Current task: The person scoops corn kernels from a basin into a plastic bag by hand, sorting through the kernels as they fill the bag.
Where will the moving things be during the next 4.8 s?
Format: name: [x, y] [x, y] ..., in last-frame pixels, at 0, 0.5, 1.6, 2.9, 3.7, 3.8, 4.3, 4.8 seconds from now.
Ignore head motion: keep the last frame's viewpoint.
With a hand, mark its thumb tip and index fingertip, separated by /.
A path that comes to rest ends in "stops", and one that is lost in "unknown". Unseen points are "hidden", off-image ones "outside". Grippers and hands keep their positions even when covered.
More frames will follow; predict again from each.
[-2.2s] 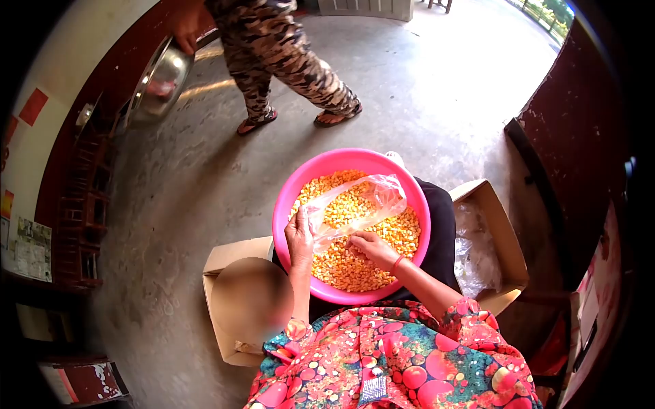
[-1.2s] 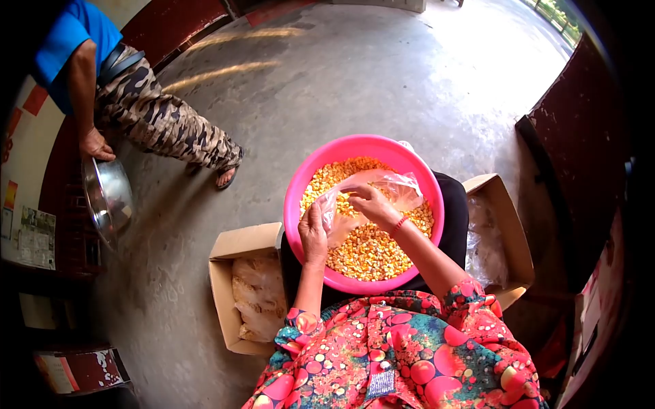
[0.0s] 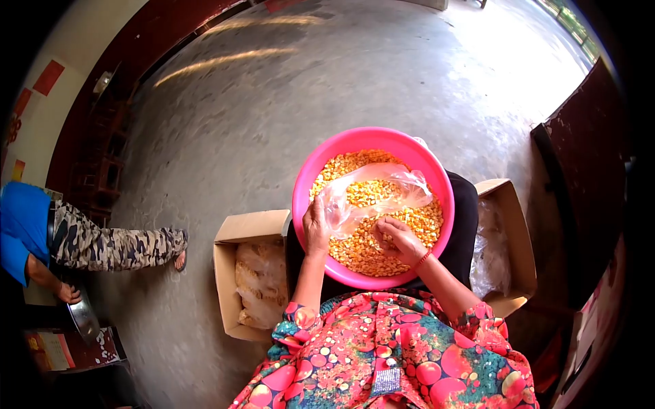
clear plastic bag with corn kernels: [372, 194] [365, 191] [365, 191] [365, 191] [365, 191] [365, 191] [356, 191] [368, 191]
left hand: [316, 198]/[327, 191] [274, 240]/[259, 229] [299, 302]/[297, 302] [298, 310]/[295, 307] [271, 333]/[271, 329] [270, 328]/[269, 325] [249, 255]/[242, 245] [332, 203]/[329, 194]
right hand: [381, 221]/[378, 228] [376, 193]/[374, 206] [376, 255]/[372, 249] [375, 261]/[373, 255] [389, 220]/[387, 228] [389, 203]/[387, 212] [365, 161]/[363, 169] [356, 245]/[355, 247]

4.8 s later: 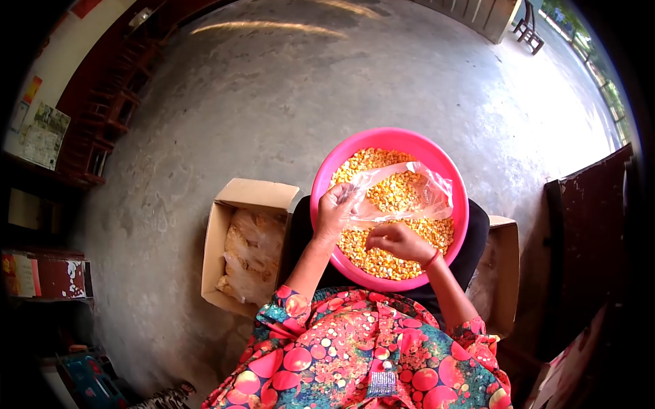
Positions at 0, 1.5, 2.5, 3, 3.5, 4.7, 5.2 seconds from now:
left hand: [360, 195]/[357, 185] [253, 242]/[246, 232] [361, 186]/[361, 184] [360, 188]/[362, 189] [365, 189]/[372, 196] [367, 195]/[357, 177] [364, 200]/[363, 193]
right hand: [373, 244]/[370, 245] [416, 175]/[412, 184] [376, 254]/[379, 250] [397, 221]/[393, 230] [419, 173]/[411, 175] [388, 225]/[385, 234] [412, 202]/[407, 214]

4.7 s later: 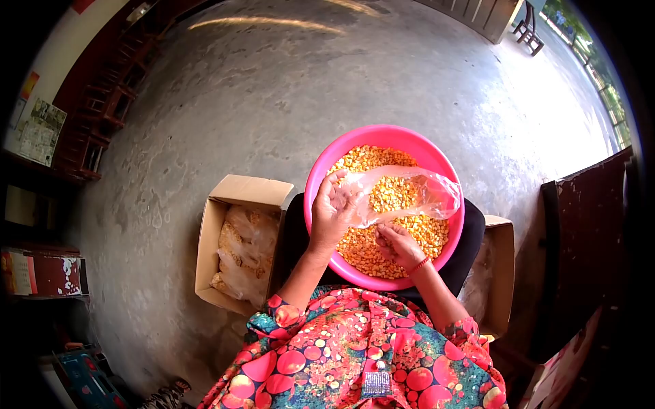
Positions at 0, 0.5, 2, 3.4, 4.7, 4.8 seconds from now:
left hand: [361, 193]/[351, 175] [358, 198]/[358, 191] [285, 270]/[270, 257] [285, 254]/[274, 242] [357, 207]/[342, 183] [350, 199]/[351, 193]
right hand: [382, 224]/[380, 232] [407, 201]/[401, 213] [367, 249]/[363, 246] [368, 247]/[365, 245] [369, 247]/[372, 244] [372, 239]/[372, 237]

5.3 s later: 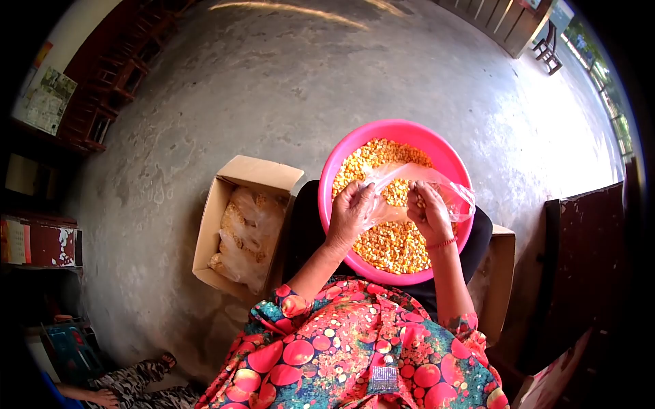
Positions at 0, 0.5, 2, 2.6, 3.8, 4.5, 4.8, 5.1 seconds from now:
left hand: [373, 188]/[376, 191] [367, 201]/[375, 200] [373, 169]/[379, 178] [377, 187]/[379, 184] [385, 196]/[386, 191] [388, 200]/[388, 200] [390, 203]/[388, 202] [389, 205]/[389, 206]
right hand: [420, 184]/[412, 189] [399, 211]/[395, 210] [411, 163]/[402, 160] [445, 208]/[439, 204] [425, 185]/[420, 189] [369, 237]/[364, 229] [368, 248]/[366, 242] [389, 219]/[386, 225]

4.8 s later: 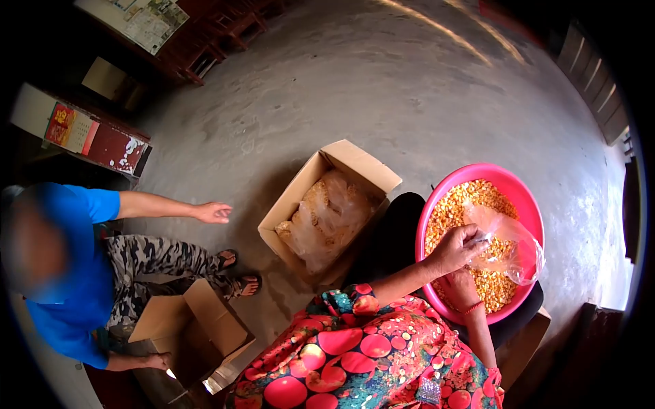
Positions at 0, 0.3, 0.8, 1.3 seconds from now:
left hand: [485, 245]/[483, 244] [485, 247]/[483, 248] [481, 239]/[479, 239] [483, 230]/[481, 235]
right hand: [441, 276]/[442, 270] [471, 258]/[466, 263] [497, 265]/[491, 270] [516, 224]/[510, 220]

